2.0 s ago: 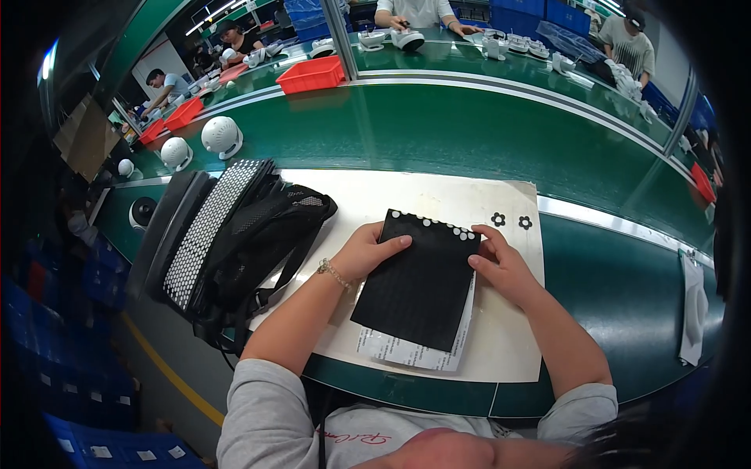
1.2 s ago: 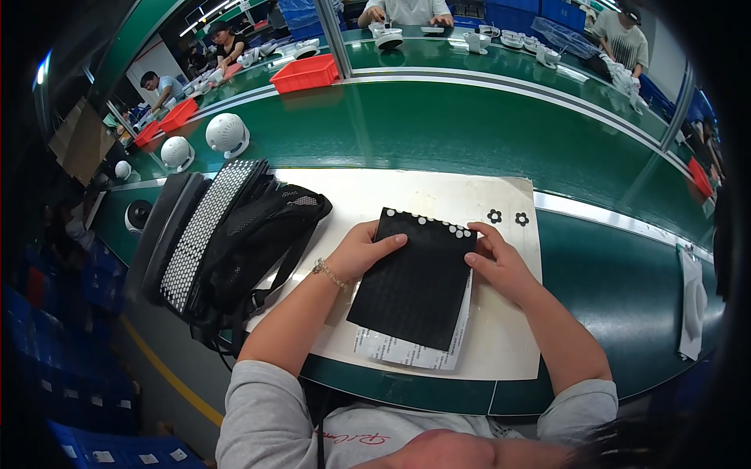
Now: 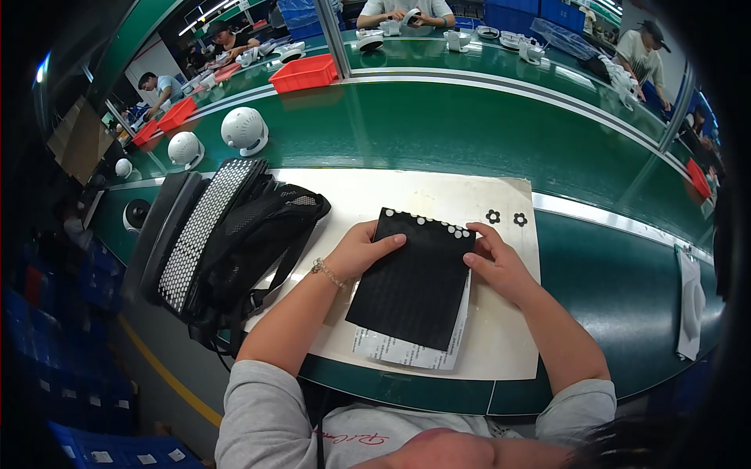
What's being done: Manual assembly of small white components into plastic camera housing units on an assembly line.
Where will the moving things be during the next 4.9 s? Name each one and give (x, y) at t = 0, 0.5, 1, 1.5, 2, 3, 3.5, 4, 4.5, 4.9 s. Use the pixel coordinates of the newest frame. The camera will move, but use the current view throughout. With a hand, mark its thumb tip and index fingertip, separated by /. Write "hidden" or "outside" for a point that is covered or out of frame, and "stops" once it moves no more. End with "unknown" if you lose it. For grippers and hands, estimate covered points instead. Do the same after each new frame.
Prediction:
black sheet of adhesive foot pads: (412, 279) (411, 279) (413, 279) (420, 273) (418, 273) (413, 270) (412, 272) (416, 270) (418, 256) (420, 259)
left hand: (403, 238)/(405, 239) (402, 239)/(404, 239) (402, 238)/(405, 238) (411, 233)/(413, 232) (408, 235)/(411, 233) (398, 230)/(401, 227) (400, 231)/(401, 229) (401, 231)/(402, 227) (391, 215)/(395, 214) (395, 220)/(396, 205)
right hand: (468, 259)/(467, 230) (467, 259)/(467, 229) (484, 298)/(472, 261) unknown

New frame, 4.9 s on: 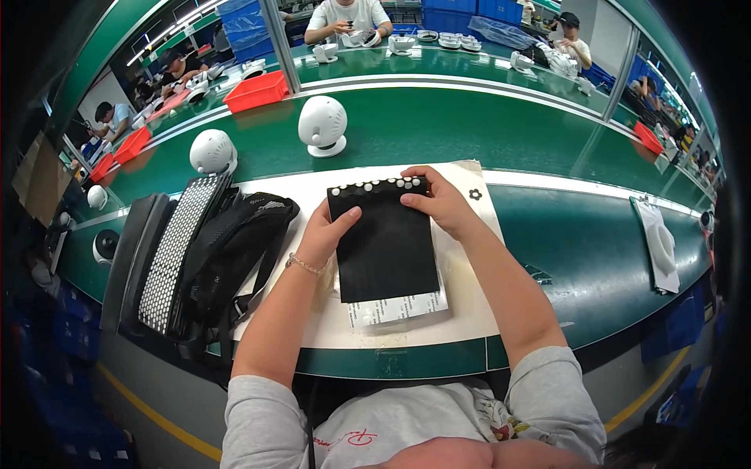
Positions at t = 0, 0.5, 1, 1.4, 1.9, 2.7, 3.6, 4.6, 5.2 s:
black sheet of adhesive foot pads: (385, 240) (313, 269) (318, 303) (296, 354) (370, 369) (374, 368) (379, 367) (408, 351) (408, 353)
white dome camera unit: (323, 124) (323, 124) (347, 117) (353, 176) (382, 271) stops
left hand: (357, 208)/(356, 197) (275, 231)/(278, 214) (284, 288)/(285, 270) (255, 356)/(240, 333) (339, 368)/(337, 351) (353, 357)/(348, 352) (369, 355)/(362, 352) (388, 341)/(378, 326) (389, 339)/(381, 325)
right hand: (402, 197)/(401, 177) (373, 163)/(361, 167) (342, 163)/(347, 146) (370, 147)/(377, 147) (406, 257)/(404, 221) (404, 329)/(395, 324) (398, 340)/(385, 345) (401, 238)/(381, 187) (377, 252)/(362, 212)

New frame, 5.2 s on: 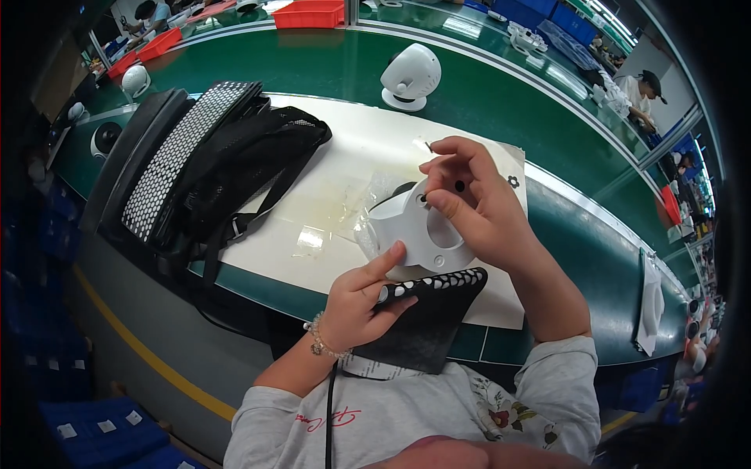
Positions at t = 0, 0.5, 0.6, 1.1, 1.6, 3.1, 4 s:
white dome camera unit: (422, 227) (422, 227) (422, 227) (422, 227) (422, 227) (422, 227) (460, 88)
left hand: (405, 301)/(402, 284) (405, 301)/(405, 281) (406, 303)/(406, 281) (407, 300)/(403, 282) (407, 299)/(400, 285) (400, 290)/(383, 289) (401, 298)/(397, 287)
right hand: (434, 201)/(430, 153) (450, 248)/(443, 215) (451, 258)/(451, 242) (450, 278)/(450, 261) (438, 296)/(441, 286) (475, 251)/(476, 224) (440, 124)/(450, 126)

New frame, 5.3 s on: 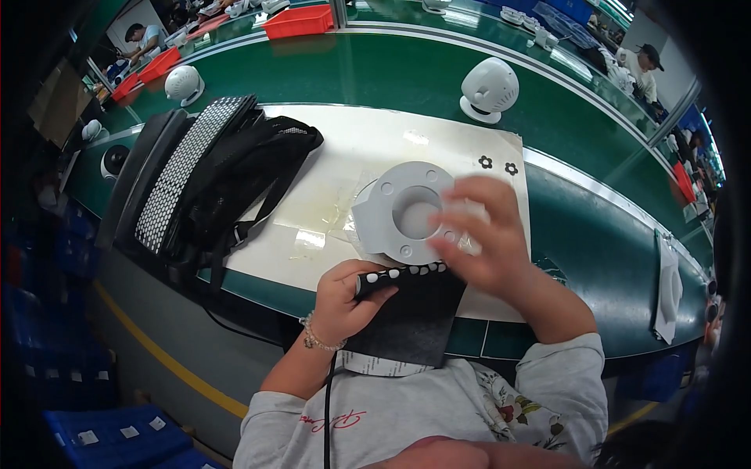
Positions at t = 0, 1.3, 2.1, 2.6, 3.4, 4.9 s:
left hand: (389, 289)/(386, 275) (381, 298)/(375, 290) (399, 292)/(370, 289) (398, 295)/(374, 289) (399, 295)/(386, 280) (388, 291)/(366, 290)
right hand: (435, 238)/(436, 207) (382, 315)/(371, 320) (446, 175)/(441, 101) (448, 201)/(424, 130) (428, 230)/(399, 201) (457, 243)/(460, 237)

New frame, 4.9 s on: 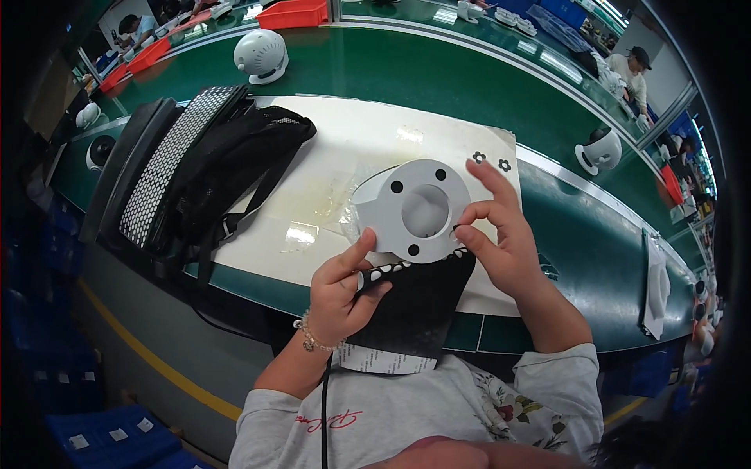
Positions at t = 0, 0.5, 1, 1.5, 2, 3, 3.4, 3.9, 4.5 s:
black sheet of adhesive foot pads: (411, 307) (409, 306) (411, 306) (406, 304) (406, 303) (406, 300) (403, 301) (406, 302) (386, 290)
white dome camera unit: (413, 211) (413, 211) (445, 182) (552, 112) (597, 144) stops
left hand: (385, 286)/(362, 286) (381, 281)/(369, 276) (382, 287)/(366, 285) (379, 283)/(357, 288) (379, 275)/(373, 269) (396, 262)/(384, 254) (394, 261)/(387, 248) (393, 267)/(391, 256) (354, 267)/(356, 261)
right hand: (458, 237)/(461, 231) (458, 249)/(461, 234) (491, 173)/(474, 166) (524, 135)/(526, 131) (523, 163)/(524, 158) (530, 162)/(529, 158) (530, 158)/(529, 155) (530, 167)/(529, 160) (527, 164)/(522, 150)

